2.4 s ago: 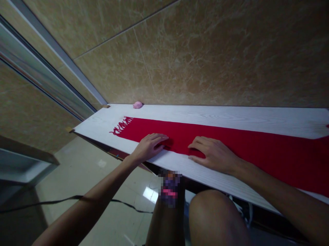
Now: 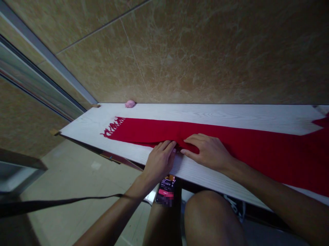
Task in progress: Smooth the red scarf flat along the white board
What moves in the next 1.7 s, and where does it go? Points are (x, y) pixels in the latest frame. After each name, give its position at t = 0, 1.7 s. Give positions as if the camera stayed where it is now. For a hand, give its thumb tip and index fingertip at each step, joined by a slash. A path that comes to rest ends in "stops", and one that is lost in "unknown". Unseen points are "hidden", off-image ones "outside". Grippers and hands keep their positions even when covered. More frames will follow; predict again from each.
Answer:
red fringed scarf: (225, 140) (234, 141)
left hand: (173, 149)/(177, 144) (176, 132)/(179, 121)
right hand: (182, 149)/(183, 143) (187, 149)/(184, 131)

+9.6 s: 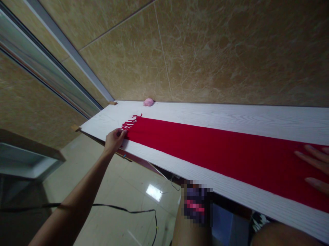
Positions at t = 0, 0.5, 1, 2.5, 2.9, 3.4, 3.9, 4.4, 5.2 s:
red fringed scarf: (234, 156) (235, 154) (236, 154) (224, 146) (224, 146) (226, 146) (229, 145) (232, 145) (235, 148)
left hand: (127, 131)/(125, 135) (127, 130)/(127, 133) (127, 131)/(126, 134) (126, 133)/(124, 137) (126, 133)/(124, 136) (125, 132)/(124, 130) (155, 137)/(154, 127) (161, 134)/(162, 124) (136, 137)/(137, 136)

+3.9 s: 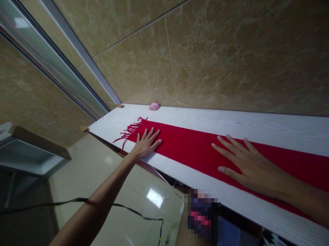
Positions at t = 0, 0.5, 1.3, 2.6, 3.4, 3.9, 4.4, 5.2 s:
red fringed scarf: (236, 154) (240, 154) (244, 157) (242, 159) (239, 156) (237, 156) (239, 158) (248, 160)
left hand: (160, 141)/(159, 131) (166, 138)/(167, 128) (141, 140)/(142, 139) unknown

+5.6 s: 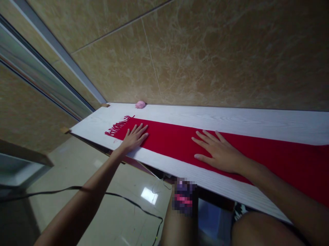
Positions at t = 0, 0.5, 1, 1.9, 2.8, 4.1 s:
left hand: (147, 133)/(148, 126) (131, 120)/(129, 115) (172, 138)/(173, 129) (133, 123)/(133, 118) stops

